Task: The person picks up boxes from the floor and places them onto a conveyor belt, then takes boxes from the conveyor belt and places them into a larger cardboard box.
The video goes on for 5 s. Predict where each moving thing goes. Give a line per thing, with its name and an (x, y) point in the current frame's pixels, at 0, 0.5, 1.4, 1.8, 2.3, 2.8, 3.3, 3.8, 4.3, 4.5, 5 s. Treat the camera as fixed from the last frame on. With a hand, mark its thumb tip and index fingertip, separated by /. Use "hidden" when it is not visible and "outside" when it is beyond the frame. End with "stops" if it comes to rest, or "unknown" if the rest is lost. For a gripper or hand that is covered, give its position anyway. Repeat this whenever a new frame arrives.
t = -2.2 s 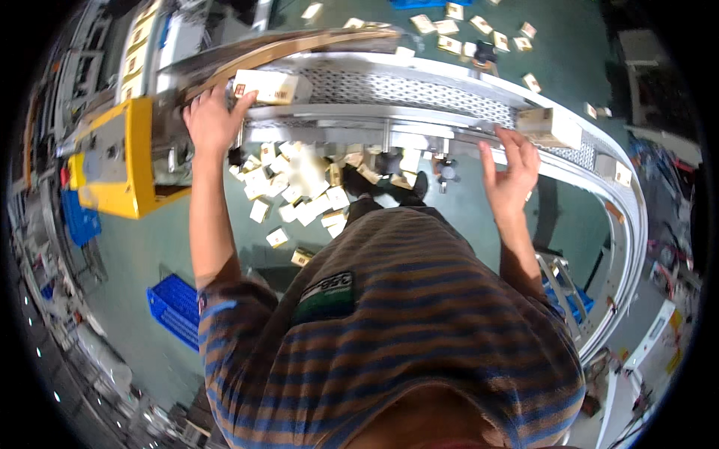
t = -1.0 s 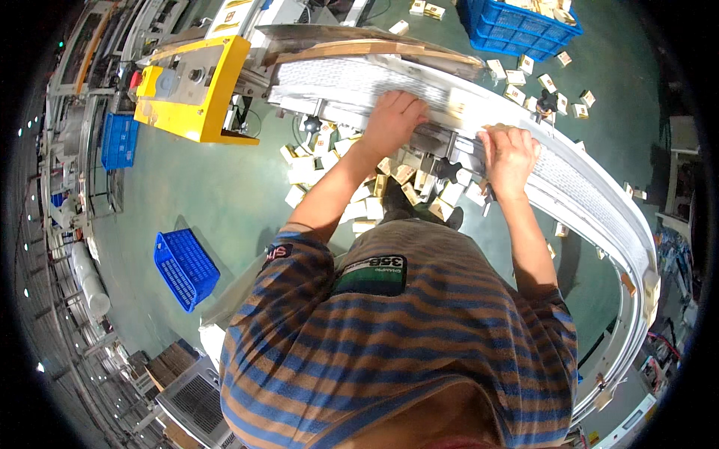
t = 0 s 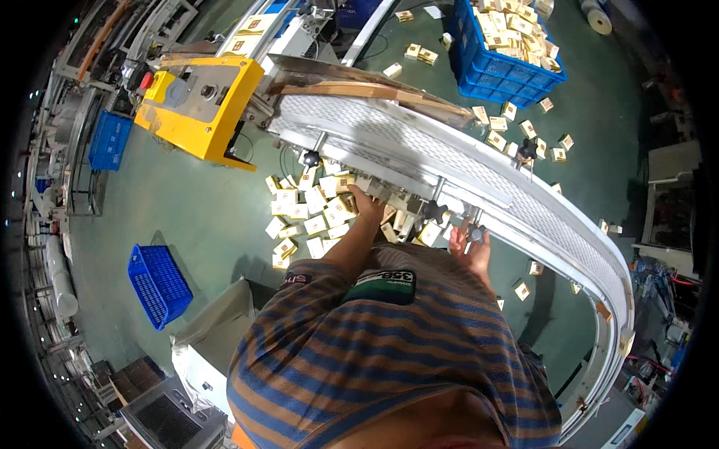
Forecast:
left hand: (346, 185)/(364, 180) (348, 178)/(365, 177) (357, 182)/(366, 178) (342, 192)/(356, 193) (314, 171)/(318, 179) (414, 158)/(403, 142) (409, 164)/(401, 149) (367, 179)/(359, 159) (304, 174)/(285, 159) (322, 190)/(311, 182) (311, 142)/(300, 127)
right hand: (488, 231)/(459, 227) (483, 227)/(465, 224) (476, 234)/(469, 232) (478, 245)/(467, 244) (487, 234)/(470, 235) (481, 219)/(470, 223) (478, 221)/(473, 230) (499, 230)/(509, 228) (470, 219)/(477, 220) (464, 243)/(470, 245) (454, 212)/(467, 199)

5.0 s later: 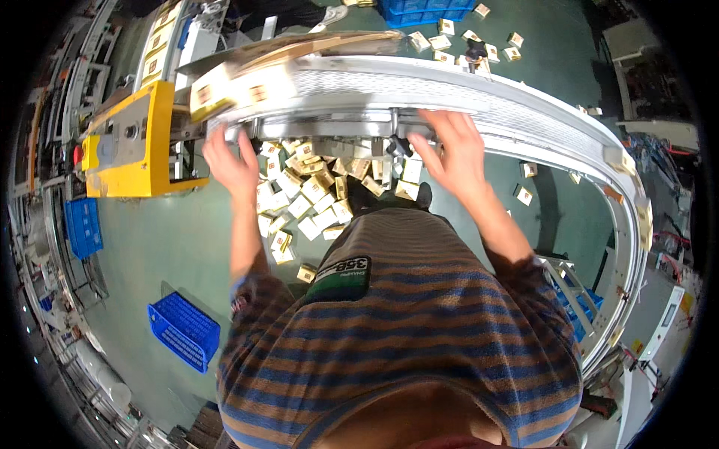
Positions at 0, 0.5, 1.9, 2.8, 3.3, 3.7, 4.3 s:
small cream and gold box: hidden hidden hidden (206, 120) (190, 150) (209, 142) hidden
left hand: (244, 132)/(226, 123) (288, 164)/(299, 158) (263, 179)/(281, 172) (319, 233)/(327, 230) (229, 161)/(212, 149) (288, 225)/(278, 223) (330, 229)/(318, 221)
right hand: (416, 139)/(425, 120) (417, 155)/(410, 151) (431, 160)/(414, 157) (464, 206)/(453, 209) (430, 207)/(420, 212) (435, 222)/(426, 226) (442, 224)/(434, 228)

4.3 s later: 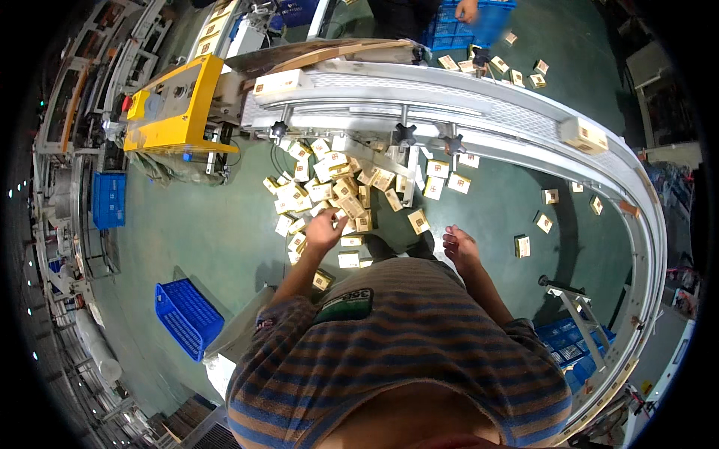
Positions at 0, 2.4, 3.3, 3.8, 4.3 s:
left hand: (343, 216)/(333, 209) (285, 139)/(296, 142) (283, 142)/(293, 154) (288, 140)/(299, 148) (283, 143)/(296, 149)
right hand: (453, 225)/(445, 230) (285, 140)/(293, 118) (280, 140)/(293, 127) (284, 137)/(293, 122) (277, 131)/(286, 125)

